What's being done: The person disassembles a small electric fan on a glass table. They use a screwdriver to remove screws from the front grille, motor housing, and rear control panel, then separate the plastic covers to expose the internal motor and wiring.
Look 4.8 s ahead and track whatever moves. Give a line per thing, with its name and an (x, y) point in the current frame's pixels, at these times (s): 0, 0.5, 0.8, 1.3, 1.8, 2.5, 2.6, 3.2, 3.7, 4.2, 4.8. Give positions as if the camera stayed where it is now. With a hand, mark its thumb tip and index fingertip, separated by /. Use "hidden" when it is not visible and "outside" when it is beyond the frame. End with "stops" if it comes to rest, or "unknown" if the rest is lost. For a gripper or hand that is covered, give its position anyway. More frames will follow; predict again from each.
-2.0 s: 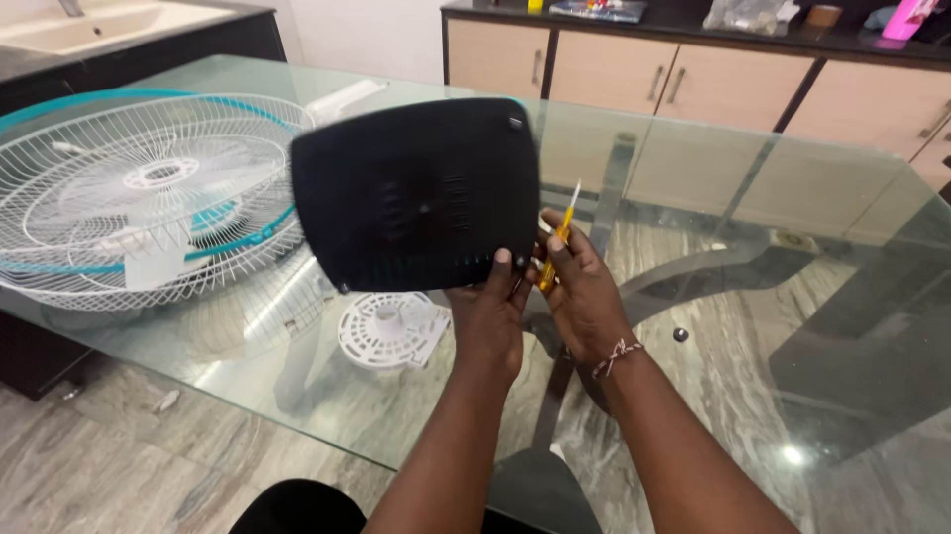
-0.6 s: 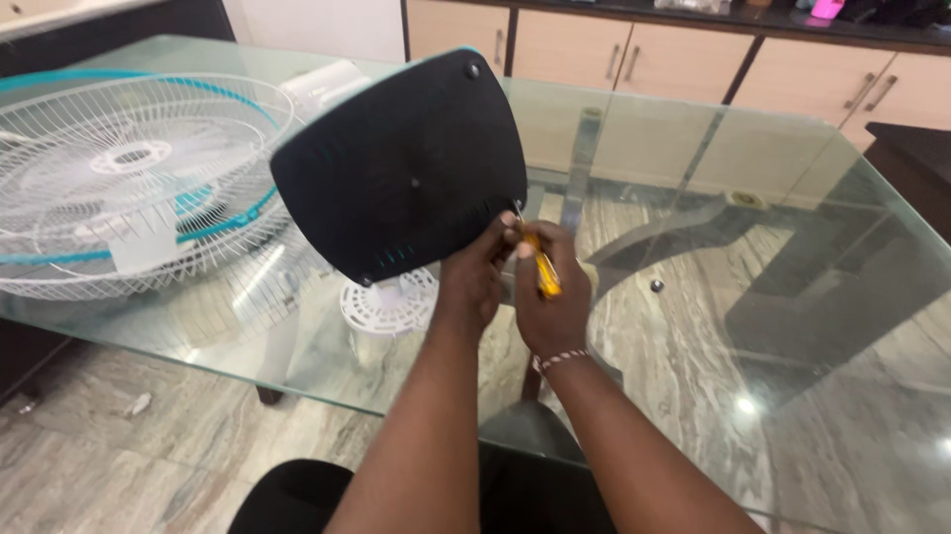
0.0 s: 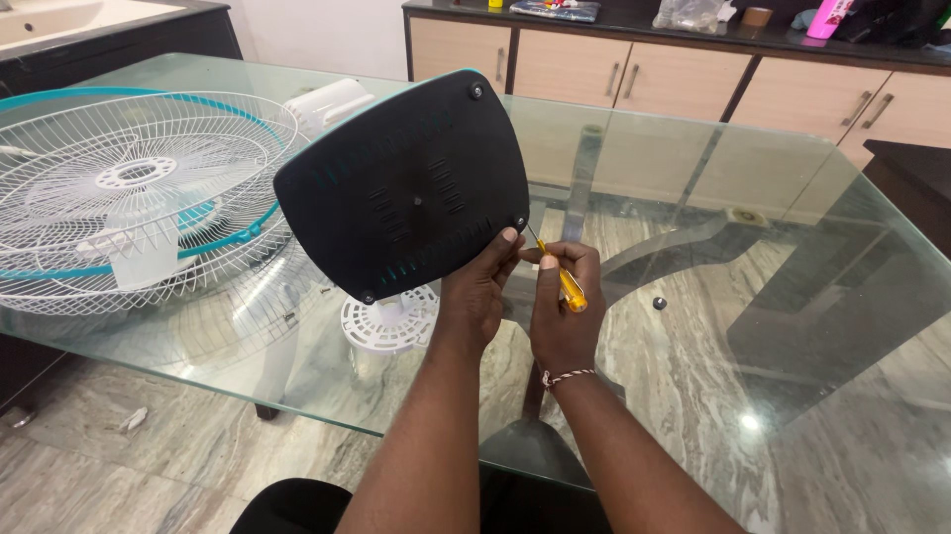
yellow screwdriver: (559, 271) (558, 272) (559, 269) (552, 269) (561, 266) (554, 256) (556, 255) (544, 257) (546, 259) (546, 237) (555, 245)
right hand: (548, 255)/(550, 252) (545, 257)/(548, 251) (547, 255)/(549, 249) (538, 259)/(542, 252) (566, 275)/(538, 252) (550, 267)/(534, 253) (554, 268)/(535, 253) (537, 268)/(523, 255) (544, 267)/(526, 250) (529, 244)/(534, 226) (550, 249)/(552, 228)

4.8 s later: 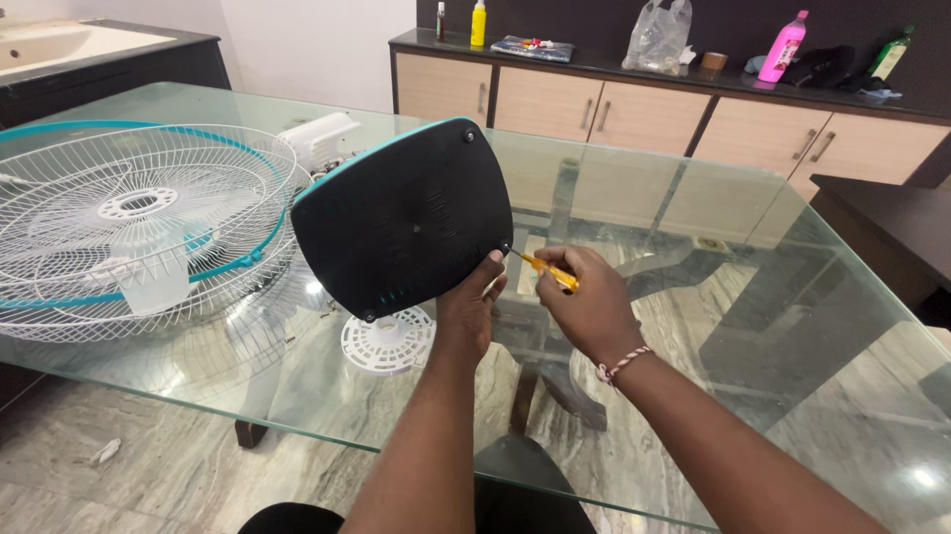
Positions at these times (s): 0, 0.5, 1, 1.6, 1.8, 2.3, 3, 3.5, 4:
yellow screwdriver: (545, 268) (536, 270) (540, 256) (534, 231) (533, 235) (538, 244) (523, 234) hidden hidden
black rubber foot with screw: (505, 246) (503, 246) (507, 244) (506, 241) (507, 242) (511, 243) (506, 241) (560, 303) (570, 311)
right hand: (541, 273)/(542, 253) (535, 279)/(527, 259) (506, 243)/(514, 247) (499, 245)/(507, 235) (504, 250)/(513, 240) (504, 246)/(519, 247) (505, 250)/(510, 235) (560, 304)/(559, 296) (578, 302)/(571, 299)

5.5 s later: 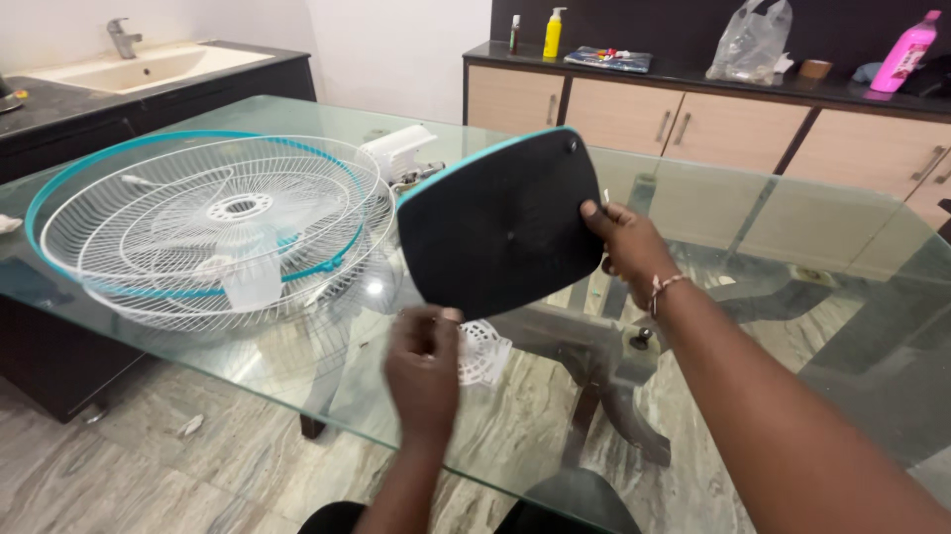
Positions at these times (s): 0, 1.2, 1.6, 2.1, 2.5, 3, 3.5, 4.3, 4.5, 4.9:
fan body with black and teal base: (501, 224) (516, 171) (519, 182) (530, 180) (529, 180) (527, 177) (527, 166) stops
yellow screwdriver: (608, 211) (618, 172) (548, 202) (512, 243) (509, 244) (492, 233) (482, 220) (494, 226) (500, 220) (496, 215)
black rubber foot with screw: (446, 333) (446, 333) (446, 333) (446, 333) (451, 227) (450, 229) (449, 226) (454, 229) (451, 227) (448, 224)
left hand: (457, 315)/(455, 313) (433, 223)/(444, 217) (433, 219)/(442, 220) (440, 212)/(450, 215) (440, 212)/(449, 215) (437, 214)/(446, 216) (437, 209)/(448, 210) (443, 211)/(453, 212) (442, 209)/(451, 210) (435, 209)/(446, 210)
right hand: (582, 203)/(581, 227) (589, 180)/(631, 118) (516, 185)/(498, 181) (480, 232)/(484, 233) (473, 234)/(479, 231) (459, 237)/(462, 225) (466, 240)/(450, 232) (479, 244)/(456, 234) (464, 244)/(454, 224) (463, 231)/(465, 192)

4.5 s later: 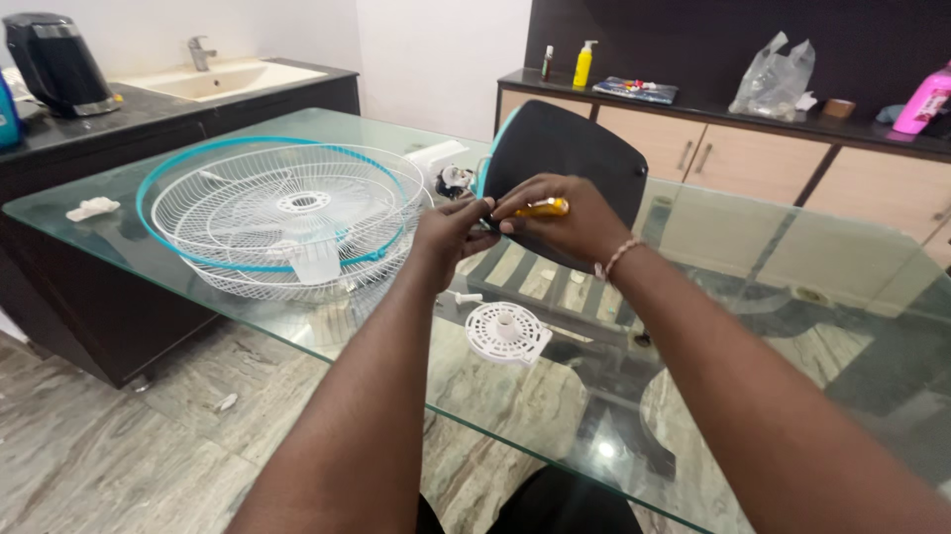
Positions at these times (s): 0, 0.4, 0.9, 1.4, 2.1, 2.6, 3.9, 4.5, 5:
fan body with black and teal base: (566, 171) (562, 166) (562, 165) (562, 170) (562, 176) (563, 176) (563, 183) (564, 186) (564, 202)
yellow screwdriver: (538, 209) (535, 205) (535, 203) (540, 203) (531, 205) (536, 200) (506, 216) (527, 224) (614, 294)
black rubber foot with screw: (490, 220) (487, 217) (487, 217) (486, 217) (488, 219) (488, 218) (486, 224) (496, 238) hidden
left hand: (486, 201)/(491, 204) (480, 200)/(488, 203) (484, 200)/(488, 207) (485, 200)/(489, 205) (484, 201)/(491, 208) (487, 202)/(490, 208) (484, 202)/(492, 212) (485, 205)/(490, 216) (487, 220)/(489, 224)
right hand: (505, 228)/(498, 211) (506, 217)/(510, 184) (508, 219)/(516, 199) (526, 209)/(525, 200) (502, 200)/(523, 194) (527, 195)/(529, 190) (490, 225)/(508, 216) (494, 242)/(509, 243) (604, 327)/(616, 305)

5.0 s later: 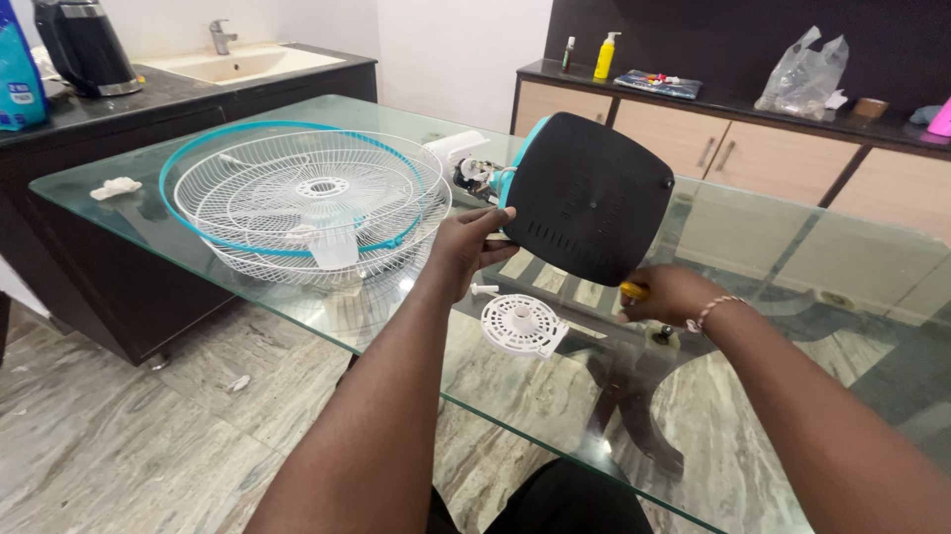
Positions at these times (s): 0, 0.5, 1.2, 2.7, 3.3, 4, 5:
fan body with black and teal base: (587, 196) (590, 201) (584, 212) (556, 245) (562, 245) (583, 249) (586, 251)
yellow screwdriver: (633, 291) (701, 309) (692, 303) (648, 299) (643, 304) (678, 227) (675, 222)
left hand: (508, 212)/(510, 216) (509, 216)/(512, 220) (504, 228)/(507, 231) (481, 279)/(474, 276) (620, 190)/(614, 161) (627, 204)/(631, 184) (628, 203)/(636, 181)
right hand: (621, 323)/(634, 302) (689, 319)/(705, 305) (684, 312)/(692, 302) (678, 272)/(630, 270) (672, 281)/(629, 280) (682, 231)/(682, 226) (682, 227)/(682, 228)

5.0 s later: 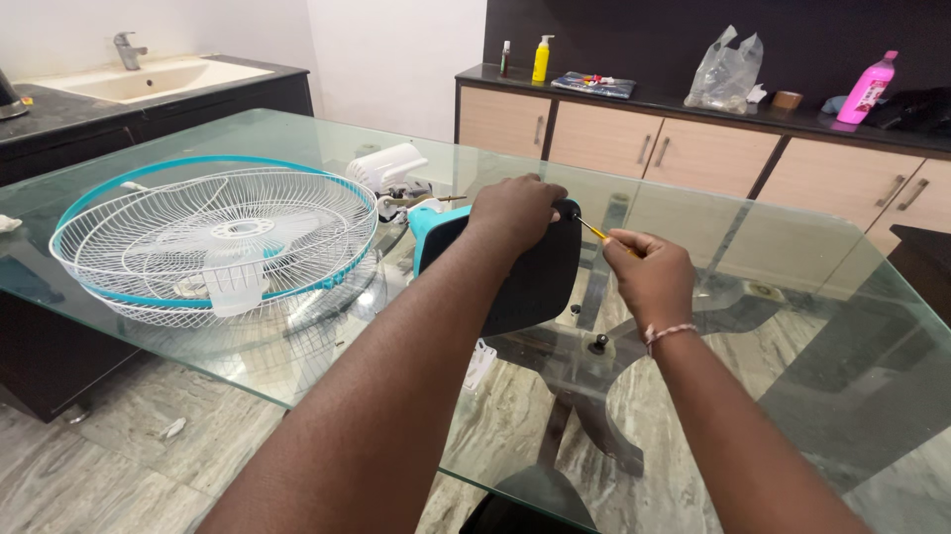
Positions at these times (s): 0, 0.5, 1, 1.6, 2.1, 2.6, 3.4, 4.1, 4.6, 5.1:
yellow screwdriver: (602, 236) (601, 230) (607, 228) (607, 230) (606, 233) (607, 231) (603, 232) (602, 235) (590, 212) (582, 212)
right hand: (609, 242)/(610, 241) (613, 227)/(601, 242) (608, 238)/(605, 220) (605, 241)/(603, 220) (604, 237)/(609, 227) (606, 235)/(612, 224) (599, 230)/(601, 221) (599, 233)/(602, 225) (567, 216)/(592, 209) (573, 219)/(587, 216)

